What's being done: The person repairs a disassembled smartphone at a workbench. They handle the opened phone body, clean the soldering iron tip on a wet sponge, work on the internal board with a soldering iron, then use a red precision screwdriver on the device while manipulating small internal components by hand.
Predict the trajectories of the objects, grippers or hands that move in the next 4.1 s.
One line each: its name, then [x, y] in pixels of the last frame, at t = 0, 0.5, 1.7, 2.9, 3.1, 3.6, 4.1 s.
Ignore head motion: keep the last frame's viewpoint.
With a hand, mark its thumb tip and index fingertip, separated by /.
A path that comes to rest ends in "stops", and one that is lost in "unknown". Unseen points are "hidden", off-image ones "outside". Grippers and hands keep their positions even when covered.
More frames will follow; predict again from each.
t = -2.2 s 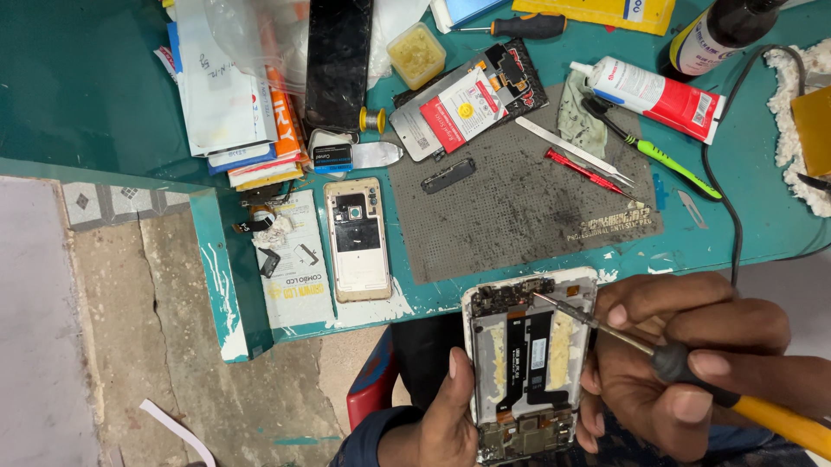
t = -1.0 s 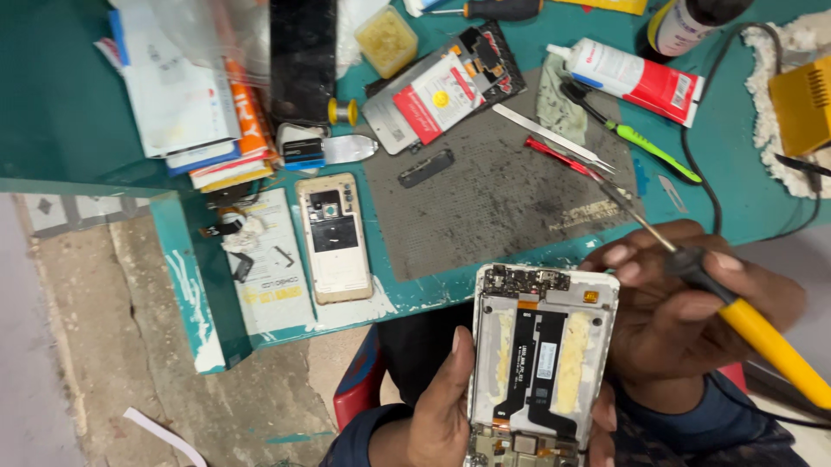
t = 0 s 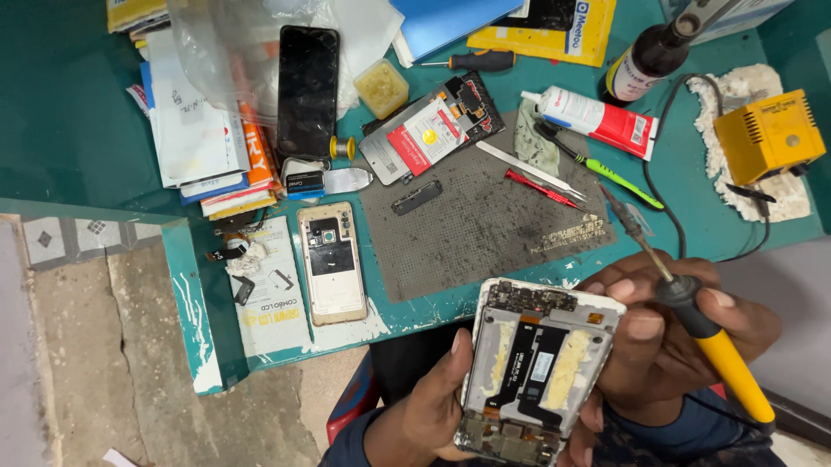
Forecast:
opened white smartphone body: [534, 374] [534, 366] [441, 282] [437, 308] stops
yellow-handled soldering iron: [687, 309] [702, 332] [573, 249] [544, 322] [543, 321] [535, 313] [532, 313]
left hand: [455, 329]/[567, 358] [472, 326]/[551, 361] [443, 329]/[385, 281] [437, 348]/[389, 316] [436, 347]/[389, 315] stops
right hand: [640, 310]/[700, 306] [654, 330]/[719, 321] [540, 256]/[570, 228] [532, 325]/[539, 299] [529, 325]/[537, 300] [521, 313]/[532, 294] [519, 315]/[526, 293]

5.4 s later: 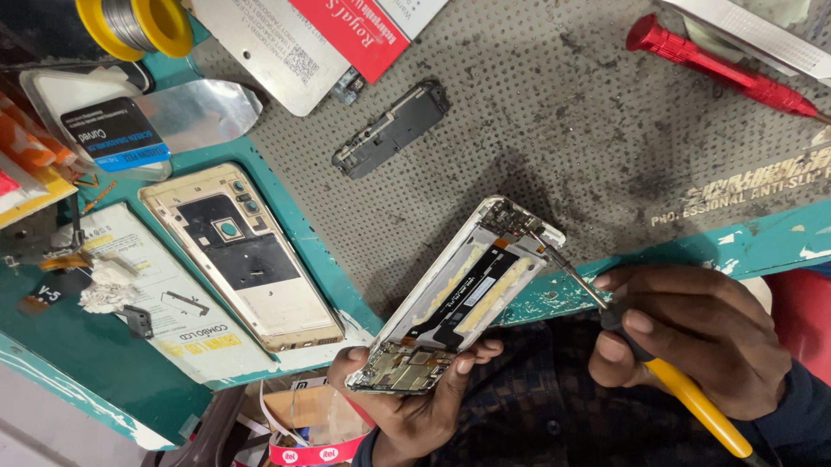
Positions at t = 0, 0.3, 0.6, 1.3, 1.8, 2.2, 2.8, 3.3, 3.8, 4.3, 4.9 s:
yellow-handled soldering iron: [639, 349] [637, 350] [639, 348] [638, 348] [640, 351] [639, 350] [639, 351] [640, 350] [640, 350] [647, 364] [659, 375]
right hand: [604, 326]/[631, 311] [606, 329]/[633, 311] [606, 324]/[635, 311] [606, 327]/[633, 314] [608, 333]/[633, 316] [609, 329]/[634, 314] [605, 337]/[631, 317] [607, 330]/[633, 314] [606, 332]/[633, 315] [606, 354]/[643, 334] [613, 375]/[646, 351]

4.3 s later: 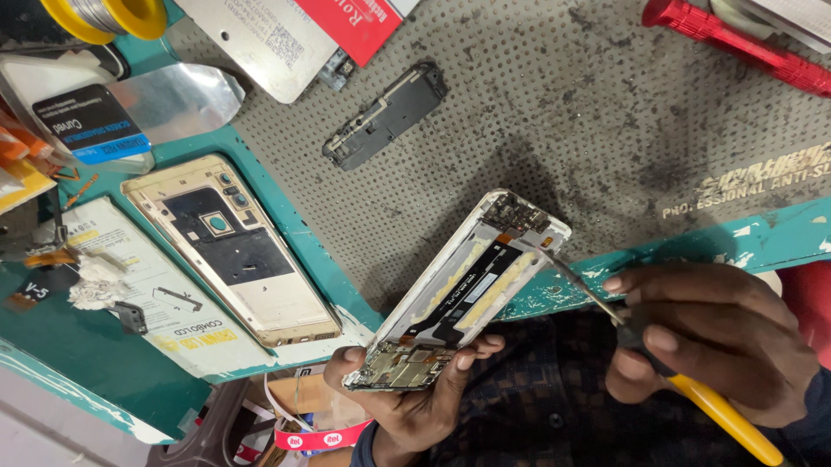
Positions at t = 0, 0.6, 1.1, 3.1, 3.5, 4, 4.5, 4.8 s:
opened white smartphone body: [456, 294] [457, 288] [454, 282] [570, 269] [578, 255] [583, 245] [580, 250] [566, 277]
left hand: [461, 358]/[373, 339] [458, 356]/[359, 329] [461, 352]/[366, 319] [545, 329]/[413, 265] [540, 320]/[419, 257] [545, 316]/[423, 253] [546, 317]/[422, 255] [522, 339]/[410, 273]
right hand: [613, 350]/[654, 332] [620, 372]/[657, 349] [629, 353]/[669, 340] unknown

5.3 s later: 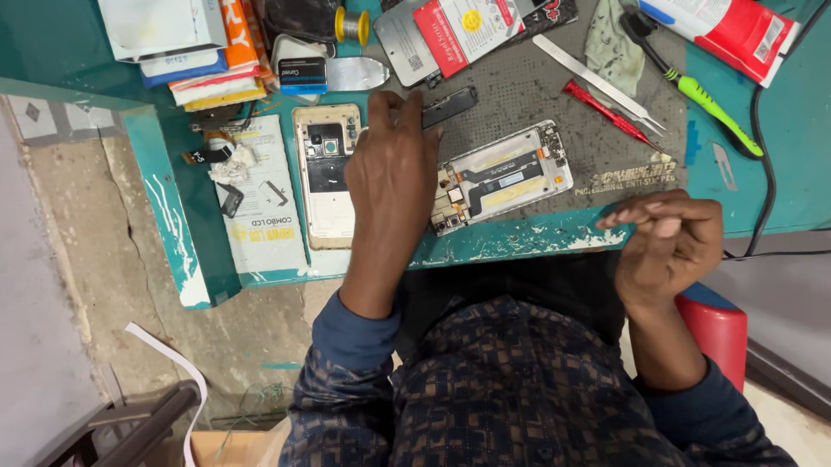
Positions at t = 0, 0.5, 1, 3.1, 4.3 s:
small black speaker module: [447, 108] [477, 148] [508, 189] [507, 196] [528, 290]
left hand: [439, 132]/[418, 94] [451, 132]/[444, 126] [509, 202]/[507, 188] [492, 205]/[510, 146] [471, 327]/[549, 141]
right hand: [673, 220]/[661, 215] [682, 198]/[656, 198] [560, 189]/[554, 170] unknown

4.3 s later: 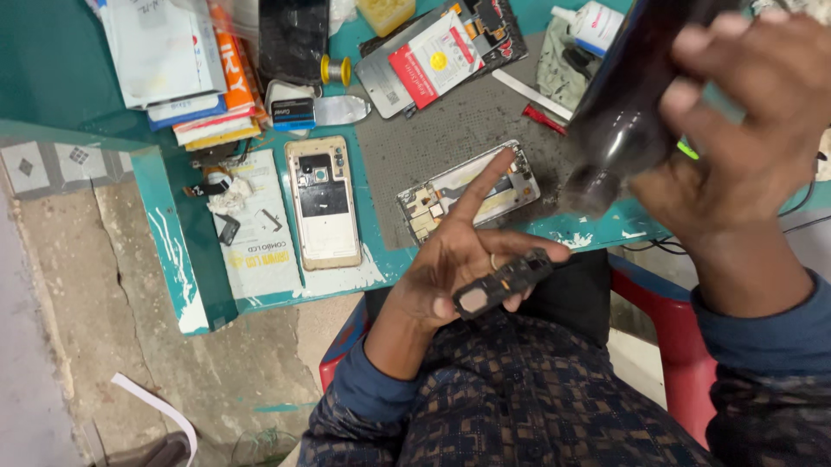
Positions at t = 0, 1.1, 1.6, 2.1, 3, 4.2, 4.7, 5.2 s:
small black speaker module: [503, 284] [495, 282] [502, 276] [504, 258] [481, 216] [470, 223] [489, 232] [479, 233]
dark brown bottle: [643, 84] [643, 170] [645, 154] [612, 159] [678, 68] outside stops
green and black toothbrush: [678, 140] [678, 140] [678, 140] [678, 140] [678, 140] [598, 173] [562, 225] [571, 233]
left hand: [450, 309]/[508, 153] [467, 318]/[471, 154] [475, 314]/[468, 149] [482, 298]/[465, 143] [478, 267]/[426, 136] [473, 273]/[449, 165] [502, 287]/[427, 152] [487, 282]/[403, 143]
right hand: [641, 126]/[680, 95] [648, 214]/[594, 261] [620, 211]/[593, 229] [589, 215]/[554, 224] [658, 108]/[693, 77] [615, 176]/[605, 147] [565, 246]/[536, 217] [570, 257]/[537, 233]

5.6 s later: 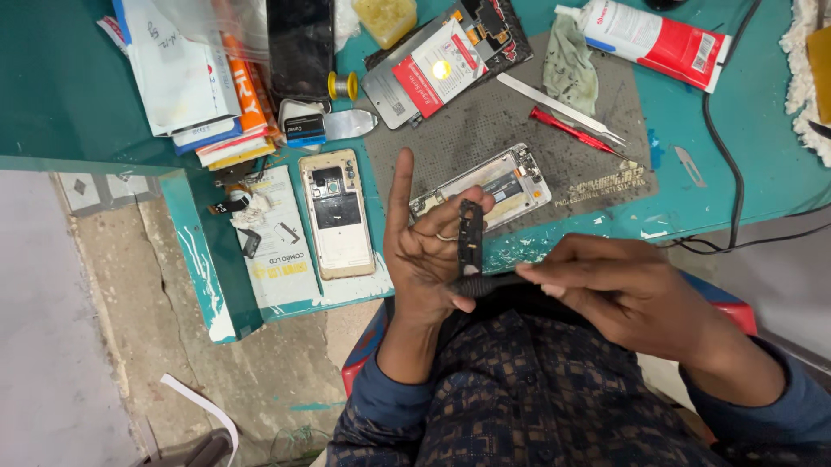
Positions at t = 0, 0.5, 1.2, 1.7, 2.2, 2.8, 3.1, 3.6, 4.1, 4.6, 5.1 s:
small black speaker module: [470, 243] [493, 261] [517, 203] [508, 202] [481, 189] [505, 221] [504, 220] [497, 218] [492, 211] [498, 218] [502, 209]
green and black toothbrush: [545, 276] [570, 235] [598, 200] [554, 230] [594, 193] [599, 193] [618, 174] [652, 151] [564, 217] [584, 206] [615, 186]
left hand: [467, 306]/[405, 160] [484, 309]/[421, 159] [502, 226]/[502, 204] [490, 230]/[482, 216] [461, 215]/[458, 192] [500, 236]/[506, 188] [494, 235]/[493, 182] [486, 232]/[482, 180] [485, 229]/[471, 178] [491, 241]/[477, 174] [492, 240]/[482, 174]
right hand: [557, 268]/[529, 242] [579, 254]/[555, 224] [565, 201]/[562, 199] [529, 226]/[536, 220] [577, 199]/[578, 183] [523, 226]/[563, 207] [522, 218]/[563, 202] [548, 185]/[592, 184] [513, 210]/[550, 211] [511, 213]/[548, 209] [536, 185]/[581, 185]

